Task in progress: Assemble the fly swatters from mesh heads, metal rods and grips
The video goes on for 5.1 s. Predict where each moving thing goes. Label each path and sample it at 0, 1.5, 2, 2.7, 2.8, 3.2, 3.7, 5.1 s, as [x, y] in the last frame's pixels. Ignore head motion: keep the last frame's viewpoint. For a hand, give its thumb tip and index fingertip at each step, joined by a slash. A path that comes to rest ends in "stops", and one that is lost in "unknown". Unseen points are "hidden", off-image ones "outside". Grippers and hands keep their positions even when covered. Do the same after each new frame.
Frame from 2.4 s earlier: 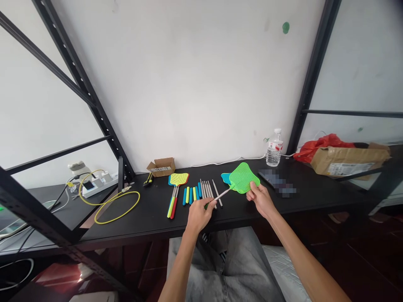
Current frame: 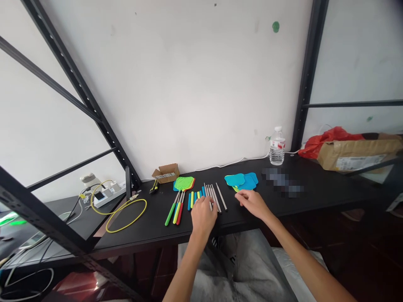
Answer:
metal rod: [221, 196] [228, 185] [229, 183] [232, 181] [233, 180] [236, 179] [234, 184] [228, 189]
blue grip: [203, 191] [203, 191] [203, 191] [203, 179] [208, 178] [214, 200] stops
left hand: [213, 203]/[212, 205] [201, 192]/[201, 190] [202, 186]/[199, 184] [203, 178]/[201, 181] [207, 179]/[205, 181] [214, 203]/[215, 200] [212, 205]/[215, 200] [210, 205]/[212, 202]
right hand: [236, 194]/[237, 200] [228, 187]/[228, 195] [229, 187]/[228, 193] [230, 184]/[229, 191] [231, 184]/[230, 191] [231, 185]/[229, 188] [228, 189]/[226, 190] [226, 190]/[222, 189]

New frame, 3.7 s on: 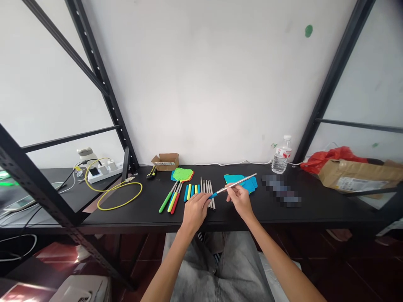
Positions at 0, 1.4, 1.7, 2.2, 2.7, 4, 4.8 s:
metal rod: [237, 183] [229, 187] [226, 187] [226, 190] [207, 185] [208, 188] [214, 192]
blue grip: [210, 197] [212, 195] [211, 195] [211, 198] [195, 194] [197, 200] [199, 201]
blue mesh swatter head: [235, 180] [235, 180] [235, 180] [235, 180] [235, 179] [248, 180] [245, 181]
left hand: [210, 199]/[213, 195] [208, 199]/[209, 197] [206, 199]/[208, 196] [207, 201]/[210, 199] [202, 192]/[204, 189] [202, 195]/[204, 192] [205, 198]/[208, 194]
right hand: [228, 187]/[225, 187] [226, 187]/[222, 186] [232, 184]/[227, 186] [226, 188]/[228, 197] [232, 180]/[232, 184] [235, 184]/[235, 184] [235, 188]/[234, 187]

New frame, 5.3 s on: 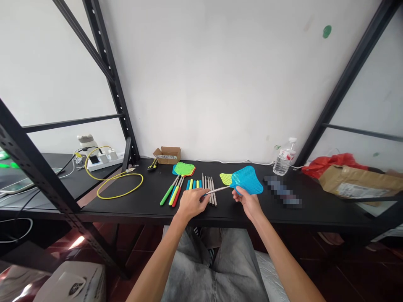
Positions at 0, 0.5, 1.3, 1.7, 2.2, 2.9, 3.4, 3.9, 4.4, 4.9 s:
metal rod: [218, 190] [217, 190] [217, 191] [216, 190] [183, 171] [175, 178] [179, 179] [177, 180] stops
blue grip: [201, 197] [201, 197] [202, 197] [204, 196] [178, 184] [171, 189] [170, 191] [169, 194] stops
blue mesh swatter head: [247, 180] [245, 181] [244, 179] [241, 182] [195, 156] [182, 167] stops
left hand: [209, 195]/[211, 192] [210, 195]/[211, 191] [212, 197]/[212, 192] [211, 195]/[212, 194] [182, 176]/[180, 174] [175, 182]/[172, 177] [188, 186]/[180, 177] [194, 184]/[188, 176] [214, 192]/[213, 188] [209, 190]/[207, 188]
right hand: [237, 187]/[236, 190] [235, 188]/[234, 193] [235, 188]/[231, 192] [236, 186]/[230, 191] [241, 183]/[232, 185] [242, 183]/[233, 185] [242, 183]/[233, 186] [242, 184]/[233, 186] [237, 186]/[231, 188] [216, 193]/[219, 197]

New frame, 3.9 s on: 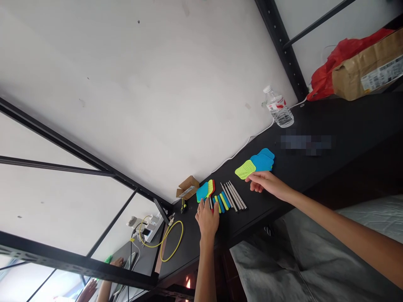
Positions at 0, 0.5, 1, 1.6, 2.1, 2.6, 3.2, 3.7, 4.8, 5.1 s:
metal rod: [238, 195] [238, 195] [236, 195] [239, 183] [244, 176] [245, 174] [248, 169] [247, 172] [243, 175] [241, 179]
blue grip: [226, 200] [226, 200] [226, 200] [226, 200] [226, 200] [228, 194] [231, 193] stops
left hand: [216, 203]/[209, 198] [235, 199]/[234, 195] [231, 200]/[230, 198] [224, 203]/[224, 202] [225, 203]/[227, 206] [224, 202]/[225, 200] [225, 202]/[228, 196] stops
right hand: [249, 176]/[246, 182] [248, 180]/[246, 185] [239, 197]/[245, 198] [241, 187]/[246, 191] [241, 183]/[243, 186] [239, 180]/[242, 183] [242, 175]/[244, 178] [241, 175]/[244, 180] [239, 176]/[238, 180] [237, 180]/[235, 183]

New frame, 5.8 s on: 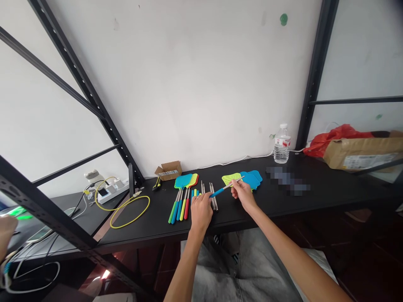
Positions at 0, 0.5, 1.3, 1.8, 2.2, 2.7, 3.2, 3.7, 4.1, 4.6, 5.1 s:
metal rod: [230, 185] [220, 190] [220, 190] [220, 191] [220, 190] [222, 191] [223, 193] [223, 194] stops
blue grip: [216, 194] [208, 201] hidden hidden hidden hidden hidden hidden hidden hidden hidden
blue mesh swatter head: [251, 180] [251, 180] [247, 180] [249, 180] [258, 160] [242, 179] [248, 185] [248, 186] stops
right hand: [233, 179]/[231, 186] [223, 188]/[222, 195] [246, 188]/[244, 169] [249, 189]/[247, 168] [252, 162]/[255, 159] [243, 174]/[245, 175] [250, 181]/[252, 182] [249, 182]/[250, 181] [248, 184]/[250, 183] [247, 185]/[249, 186] [247, 185]/[249, 187]

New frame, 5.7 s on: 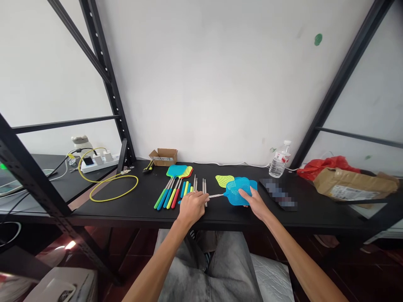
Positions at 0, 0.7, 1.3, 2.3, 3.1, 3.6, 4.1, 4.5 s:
metal rod: [215, 195] [217, 197] [177, 172] hidden [175, 182] stops
blue grip: hidden [190, 202] [169, 193] hidden [169, 196] stops
blue mesh swatter head: [238, 191] [238, 193] [183, 155] [178, 170] stops
metal rod: [205, 190] [205, 190] [205, 190] [205, 190] [206, 189] [213, 189] [222, 190] [225, 189]
left hand: [206, 197]/[208, 199] [209, 200]/[212, 196] [177, 179]/[176, 177] [192, 184]/[190, 183] [206, 193]/[204, 194] [212, 193]/[208, 196] [208, 195]/[203, 198] [192, 200]/[187, 205]
right hand: [240, 190]/[241, 194] [243, 188]/[239, 186] [246, 185]/[240, 186] [246, 185]/[240, 188] [245, 187]/[240, 189] [241, 187]/[236, 190] [221, 187]/[217, 192] [225, 186]/[220, 191]

